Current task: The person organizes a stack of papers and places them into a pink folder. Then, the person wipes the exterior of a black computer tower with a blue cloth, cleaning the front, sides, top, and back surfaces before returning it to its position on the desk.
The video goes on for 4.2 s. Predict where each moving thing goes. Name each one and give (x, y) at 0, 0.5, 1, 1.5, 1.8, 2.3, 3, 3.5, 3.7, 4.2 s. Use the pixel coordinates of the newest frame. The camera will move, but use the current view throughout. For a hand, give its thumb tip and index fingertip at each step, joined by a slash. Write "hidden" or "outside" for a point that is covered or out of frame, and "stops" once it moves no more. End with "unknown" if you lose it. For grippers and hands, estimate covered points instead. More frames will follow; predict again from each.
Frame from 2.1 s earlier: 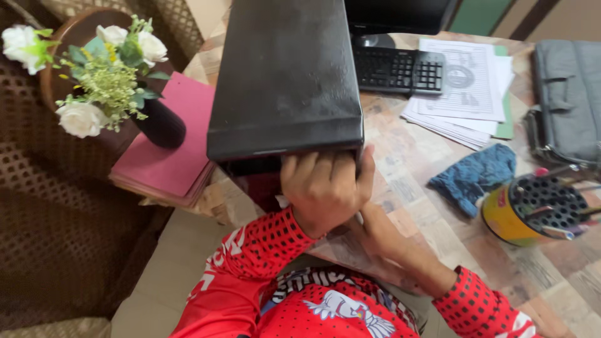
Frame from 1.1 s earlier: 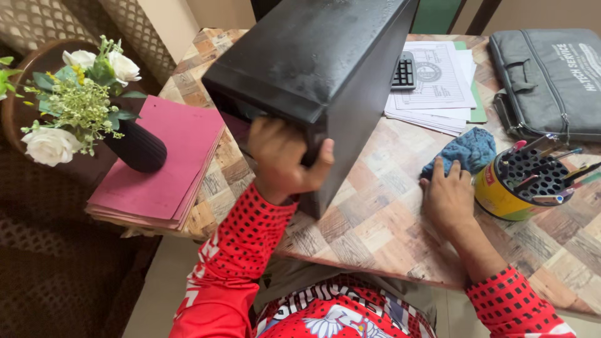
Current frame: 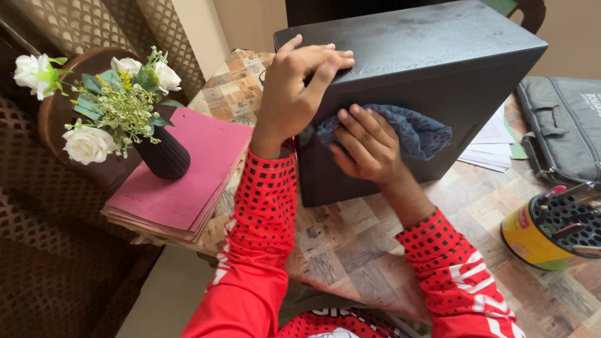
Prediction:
black computer tower: (399, 99) (395, 95) (410, 99) (404, 94) (401, 97) (398, 97) (406, 98) (409, 104) (413, 105) (409, 99)
blue cloth: (393, 131) (375, 129) (418, 96) (343, 156) (351, 119) (419, 95) (390, 111) (468, 83) (406, 94) (493, 79)
left hand: (335, 56)/(348, 62) (330, 74)/(347, 69) (295, 77)/(348, 78) (287, 77)/(349, 77) (299, 81)/(348, 69) (348, 79)/(347, 74) (350, 77)/(338, 64) (337, 70)/(335, 67) (338, 71)/(336, 66) (341, 68)/(342, 65)
right hand: (344, 134)/(343, 128) (336, 128)/(346, 97) (394, 100)/(418, 63) (316, 162)/(310, 145) (326, 131)/(335, 102) (376, 111)/(403, 74) (359, 118)/(367, 85) (426, 90)/(448, 53) (372, 107)/(380, 77) (455, 95)/(499, 75)

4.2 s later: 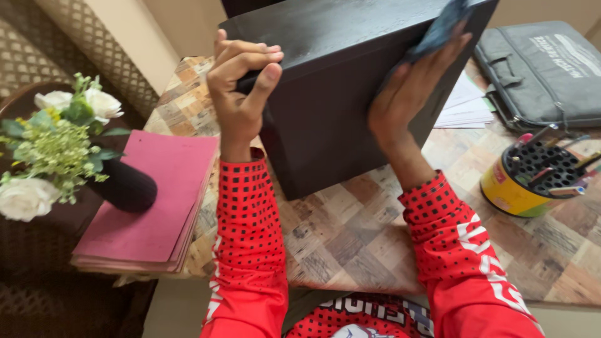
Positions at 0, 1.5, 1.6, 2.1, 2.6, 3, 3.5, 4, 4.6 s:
black computer tower: (355, 83) (350, 92) (350, 90) (351, 95) (355, 85) (352, 87) (351, 85) (344, 86) (344, 91)
blue cloth: (432, 45) (303, 139) (311, 120) (330, 123) (314, 157) (345, 111) (360, 90) (413, 79) (424, 89)
left hand: (277, 65)/(279, 62) (268, 76)/(278, 69) (267, 77)/(277, 69) (282, 70)/(277, 62) (283, 68)/(282, 62) (281, 73)/(281, 67) (277, 70)/(276, 65) (280, 67)/(280, 65) (284, 67)/(284, 65)
right hand: (404, 69)/(441, 40) (298, 149)/(289, 135) (301, 141)/(302, 118) (314, 147)/(321, 121) (311, 160)/(311, 140) (324, 136)/(339, 109) (350, 104)/(369, 69) (397, 90)/(424, 57) (406, 101)/(437, 74)

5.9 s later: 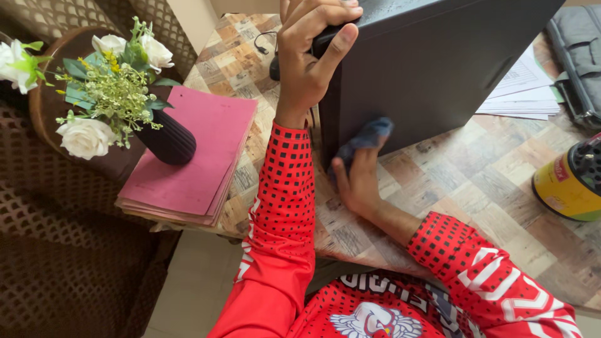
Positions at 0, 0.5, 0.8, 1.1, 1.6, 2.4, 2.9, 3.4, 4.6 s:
blue cloth: (362, 144) (356, 123) (358, 147) (362, 156) (374, 157) (451, 128) (458, 124) (440, 112) (411, 105)
right hand: (352, 152)/(383, 131) (331, 145)/(340, 118) (338, 166)/(327, 158) (342, 185)/(329, 169) (368, 172)/(357, 160) (425, 144)/(424, 133) (431, 119)/(468, 107) (430, 117)/(464, 89) (384, 124)/(389, 99)

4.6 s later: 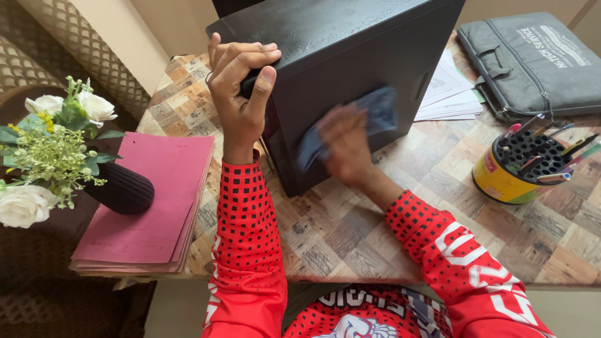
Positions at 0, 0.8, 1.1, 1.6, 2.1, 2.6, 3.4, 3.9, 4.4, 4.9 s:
black computer tower: (343, 80) (344, 81) (340, 81) (336, 82) (342, 83) (350, 86) (343, 81) (354, 85) (369, 106) (391, 121)
blue cloth: (349, 125) (358, 102) (316, 132) (353, 92) (385, 59) (364, 66) (445, 50) (457, 28) (451, 55) (442, 183)
left hand: (272, 66)/(278, 61) (258, 65)/(278, 62) (231, 71)/(276, 63) (214, 80)/(275, 53) (245, 73)/(275, 62) (266, 69)/(280, 68) (218, 58)/(223, 21) (256, 70)/(238, 56) (343, 129)/(299, 61) (396, 141)/(333, 71)
right hand: (330, 144)/(329, 122) (331, 119)/(348, 85) (305, 147)/(280, 135) (320, 103)/(332, 67) (349, 69)/(367, 30) (349, 77)/(333, 53) (437, 56)/(455, 39) (446, 42)/(460, 26) (443, 71)/(450, 42) (366, 201)/(379, 167)

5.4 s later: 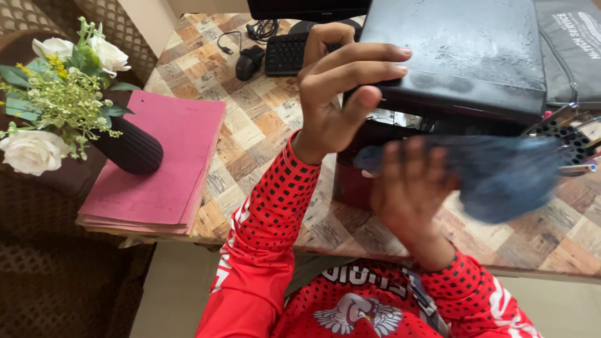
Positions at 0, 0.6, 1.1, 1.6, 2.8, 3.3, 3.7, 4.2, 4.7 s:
black computer tower: (443, 94) (443, 96) (438, 100) (445, 100) (452, 66) (441, 36) (444, 10) (437, 16) (440, 13)
blue cloth: (474, 171) (431, 172) (415, 141) (433, 119) (489, 40) outside outside outside outside
left hand: (378, 93)/(400, 66) (354, 92)/(399, 76) (312, 95)/(395, 71) (309, 104)/(398, 56) (381, 85)/(406, 50) (380, 86)/(404, 50) (363, 83)/(404, 46) (357, 69)/(401, 44) (361, 77)/outside
right hand: (375, 170)/(392, 144) (364, 176)/(378, 148) (370, 144)/(357, 116) (359, 98)/(350, 63) (476, 9)/outside outside outside outside outside

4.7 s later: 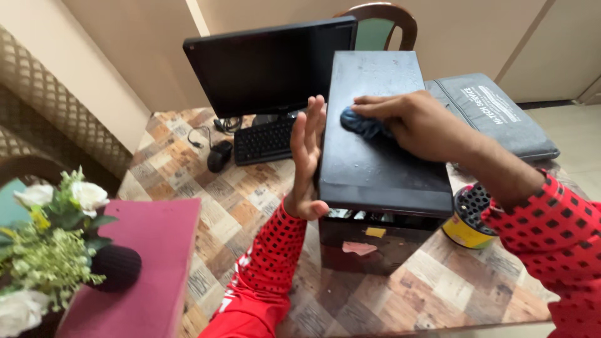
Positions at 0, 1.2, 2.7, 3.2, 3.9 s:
black computer tower: (380, 161) (390, 167) (395, 167) (403, 173) (348, 190)
blue cloth: (368, 122) (318, 165) (412, 54) (489, 129) (420, 156)
left hand: (327, 209)/(303, 113) (284, 185)/(277, 98) (298, 184)/(339, 166) (331, 189)/(328, 140) (295, 259)/(302, 204)
right hand: (392, 129)/(350, 111) (339, 167)/(299, 156) (433, 54)/(409, 43) (496, 130)/(507, 100) (425, 165)/(428, 143)

